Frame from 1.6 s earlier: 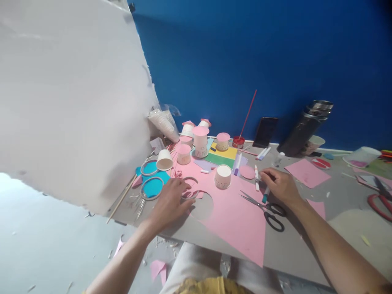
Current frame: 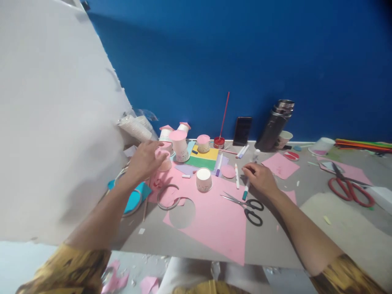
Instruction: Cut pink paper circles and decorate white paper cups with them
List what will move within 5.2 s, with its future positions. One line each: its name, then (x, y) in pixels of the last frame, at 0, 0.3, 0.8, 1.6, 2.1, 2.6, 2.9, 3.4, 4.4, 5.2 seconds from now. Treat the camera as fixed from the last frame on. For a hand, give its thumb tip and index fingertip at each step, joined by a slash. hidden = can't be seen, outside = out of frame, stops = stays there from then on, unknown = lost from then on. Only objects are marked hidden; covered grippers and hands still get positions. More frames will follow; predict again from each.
pink paper circle: (228, 171) (228, 171) (226, 172) (229, 179) (227, 183) (225, 181) (224, 185) (224, 184) (233, 183) (224, 195)
left hand: (168, 153)/(167, 147) (198, 181)/(196, 158) (200, 185)/(197, 162) (197, 179)/(198, 164) (197, 181)/(198, 165) (197, 181)/(198, 165) (197, 181)/(198, 166) (196, 181)/(198, 165) (190, 170)/(191, 165) (231, 194)/(232, 190)
right hand: (244, 168)/(242, 171) (230, 174)/(231, 161) (225, 177)/(225, 168) (234, 188)/(224, 173) (232, 187)/(222, 179) (235, 184)/(220, 172) (236, 189)/(218, 178) (220, 190)/(219, 177) (236, 173)/(229, 168) (259, 154)/(260, 150)

